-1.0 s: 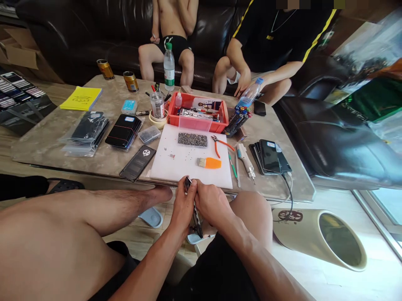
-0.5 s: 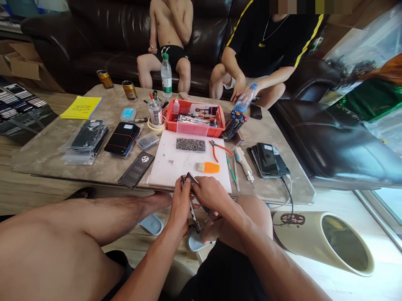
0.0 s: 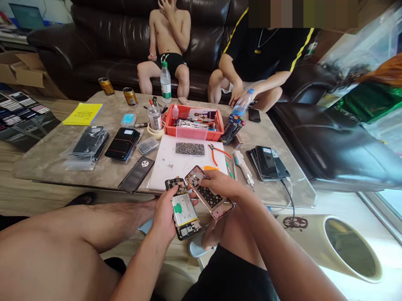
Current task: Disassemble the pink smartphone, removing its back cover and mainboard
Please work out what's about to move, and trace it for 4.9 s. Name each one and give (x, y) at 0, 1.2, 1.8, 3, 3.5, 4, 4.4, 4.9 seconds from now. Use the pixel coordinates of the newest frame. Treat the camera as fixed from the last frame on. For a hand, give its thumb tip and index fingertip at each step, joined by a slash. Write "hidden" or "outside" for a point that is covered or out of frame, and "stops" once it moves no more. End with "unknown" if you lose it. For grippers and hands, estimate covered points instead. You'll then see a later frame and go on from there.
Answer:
smartphone body with exposed battery and mainboard: (183, 208) (169, 195) (137, 176) (185, 159) stops
pink phone back frame: (209, 193) (203, 178) (176, 177) hidden hidden hidden hidden hidden
left hand: (180, 185)/(184, 182) (172, 183)/(172, 172) (145, 168)/(160, 146) (188, 154)/(194, 146) stops
right hand: (200, 182)/(196, 183) (199, 166)/(199, 165) (174, 164)/(171, 158) (240, 164)/(244, 156) (239, 157)/(242, 155) (232, 166)/(231, 167) stops

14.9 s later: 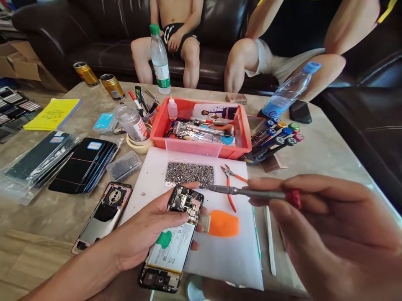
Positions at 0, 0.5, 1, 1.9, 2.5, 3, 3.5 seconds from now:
smartphone body with exposed battery and mainboard: (172, 239) (166, 237) (167, 238) (167, 244) stops
gray precision screwdriver with red cap: (254, 193) (240, 199) (227, 204) (223, 206) stops
left hand: (193, 216)/(194, 186) (190, 211)/(190, 182) (190, 213)/(190, 184) (183, 223)/(185, 185) (181, 225)/(186, 187) (182, 227)/(185, 187) (183, 229)/(187, 187)

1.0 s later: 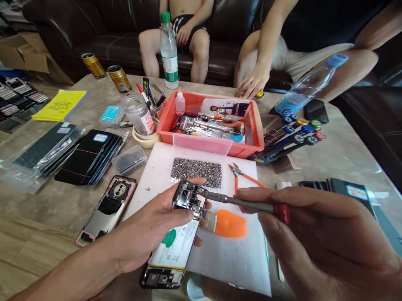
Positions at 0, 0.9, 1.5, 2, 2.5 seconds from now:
smartphone body with exposed battery and mainboard: (174, 236) (173, 242) stops
gray precision screwdriver with red cap: (245, 204) (237, 206) stops
left hand: (199, 211)/(199, 181) (191, 221)/(193, 182) (189, 223)/(194, 184) (190, 225)/(192, 184) (191, 228)/(195, 184)
right hand: (261, 222)/(271, 194) (232, 202)/(229, 205) (231, 204)/(225, 200) (231, 206)/(221, 198) (234, 211)/(225, 212)

